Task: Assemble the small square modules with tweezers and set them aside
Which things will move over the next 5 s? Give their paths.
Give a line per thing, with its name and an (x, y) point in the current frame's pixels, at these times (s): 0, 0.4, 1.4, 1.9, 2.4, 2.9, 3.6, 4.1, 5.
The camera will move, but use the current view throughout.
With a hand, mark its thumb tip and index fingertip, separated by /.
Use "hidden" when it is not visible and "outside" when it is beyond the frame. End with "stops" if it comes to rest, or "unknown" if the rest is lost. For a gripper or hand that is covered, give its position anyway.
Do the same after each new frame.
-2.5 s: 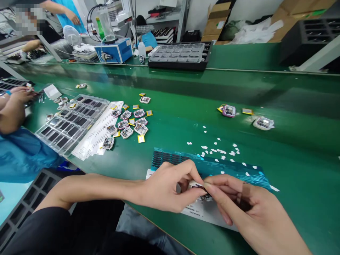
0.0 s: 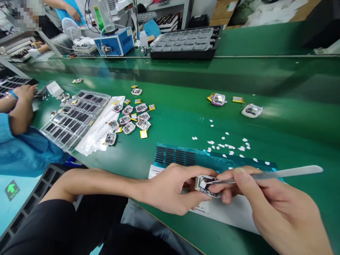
metal tweezers: (266, 176) (262, 174) (269, 176) (251, 169) (279, 177) (267, 198) (245, 234) (238, 229) (252, 215)
white square module with battery: (208, 186) (207, 185) (199, 152) (204, 177) (205, 179) (183, 135) (184, 152) (184, 157) (189, 155)
left hand: (213, 202)/(222, 184) (213, 201)/(218, 181) (197, 148)/(203, 145) (199, 177)/(201, 175) (201, 178)/(204, 179) (183, 134)/(184, 139) (205, 153)/(184, 148) (208, 163)/(184, 153) (209, 166)/(201, 146)
right hand: (232, 169)/(220, 196) (228, 168)/(221, 199) (251, 168)/(228, 170) (224, 168)/(216, 179) (233, 166)/(221, 170) unknown

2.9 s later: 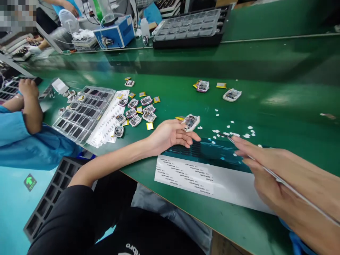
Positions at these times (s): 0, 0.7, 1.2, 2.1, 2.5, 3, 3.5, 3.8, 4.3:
metal tweezers: (269, 176) (247, 205) (241, 202) (254, 190) (264, 214) (258, 212) (254, 213) (261, 207) (277, 198)
white square module with battery: (191, 123) (193, 136) (193, 140) (197, 139) (175, 83) (156, 81) stops
purple square module with battery: (203, 86) (203, 86) (203, 86) (203, 86) (203, 86) (183, 83) (173, 118) stops
white square module with battery: (232, 95) (232, 95) (232, 95) (232, 95) (232, 95) (232, 95) (232, 95) (206, 88) (248, 158)
left hand: (189, 124)/(190, 129) (211, 140)/(190, 136) (214, 148)/(190, 141) (215, 151)/(207, 135) (168, 92)/(176, 80) (181, 83)/(183, 82) (185, 96)/(193, 98) (196, 95)/(202, 87) (241, 144)/(225, 133)

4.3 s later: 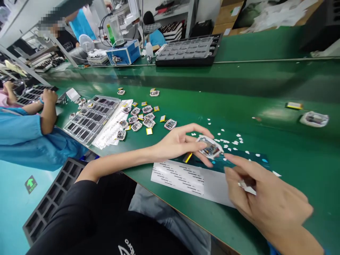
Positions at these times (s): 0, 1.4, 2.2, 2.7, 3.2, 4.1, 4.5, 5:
metal tweezers: (245, 188) (228, 185) (231, 180) (225, 176) (212, 182) (215, 186) (216, 189) (232, 174)
white square module with battery: (209, 147) (197, 159) (197, 158) (195, 157) (195, 157) (196, 157) (195, 159) (196, 163)
left hand: (218, 144)/(209, 137) (209, 165)/(217, 163) (205, 162)/(214, 162) (204, 161)/(204, 154) (205, 168)/(203, 157) (205, 163)/(200, 158) (201, 164)/(195, 161) (209, 171)/(199, 167)
right hand: (225, 163)/(226, 147) (224, 158)/(213, 145) (225, 158)/(222, 140) (226, 163)/(212, 149) (222, 166)/(207, 149) unknown

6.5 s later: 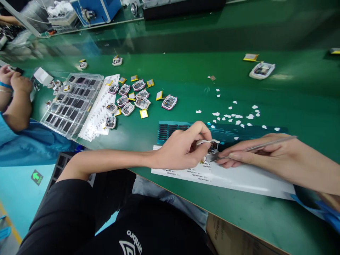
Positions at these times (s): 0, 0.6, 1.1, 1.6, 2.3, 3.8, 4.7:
metal tweezers: (252, 149) (260, 142) (282, 136) (279, 138) (277, 140) (284, 147) (268, 167)
white square module with battery: (209, 147) (209, 146) (217, 145) (218, 147) (219, 147) (192, 109) (200, 160)
blue film sheet with black pads: (222, 135) (222, 135) (222, 135) (222, 135) (222, 135) (222, 135) (226, 128)
left hand: (211, 146)/(205, 142) (211, 146)/(209, 141) (217, 152)/(224, 139) (217, 154)/(225, 141) (217, 155)/(226, 141) (195, 114)/(197, 107) (201, 158)/(202, 153)
right hand: (223, 156)/(219, 161) (234, 144)/(229, 156) (252, 127)/(235, 149) (252, 128)/(236, 150) (249, 129)/(234, 149) (233, 146)/(223, 144) (236, 147)/(216, 144)

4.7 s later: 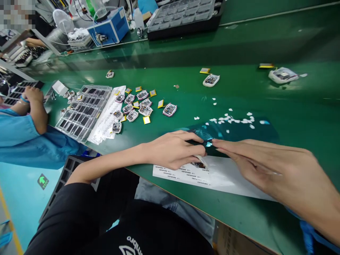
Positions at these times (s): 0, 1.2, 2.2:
metal tweezers: (258, 167) (285, 151) (246, 200)
white square module with battery: (199, 163) (205, 92) (200, 130)
blue film sheet with black pads: (220, 132) (220, 145) (220, 145)
left hand: (199, 160)/(201, 157) (195, 96)/(208, 107) (216, 131)/(188, 136)
right hand: (229, 150)/(211, 147) (245, 139)/(233, 130) (241, 178)/(214, 161)

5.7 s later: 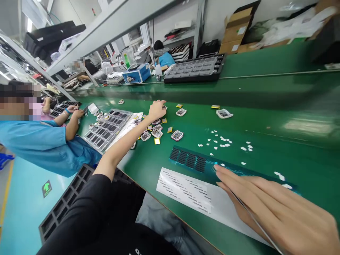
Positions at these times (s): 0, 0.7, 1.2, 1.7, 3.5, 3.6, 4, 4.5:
metal tweezers: (252, 216) (245, 211) (251, 211) (238, 210) (247, 212) (247, 212) hidden hidden
white square module with battery: (163, 107) (158, 109) (151, 111) stops
white square module with battery: (181, 112) (177, 116) (189, 123) (202, 166) (199, 172) (199, 172) (198, 170) (196, 170)
left hand: (163, 109)/(167, 103) (171, 119)/(180, 116) (199, 123)/(194, 124) (212, 168)/(210, 171) (212, 171)/(215, 177) (212, 171)/(215, 178) (209, 169)/(213, 175) (208, 171)/(206, 170)
right hand: (232, 186)/(222, 175) (222, 179)/(215, 168) (238, 183)/(220, 178) (223, 174)/(215, 167) (227, 179)/(216, 169) unknown

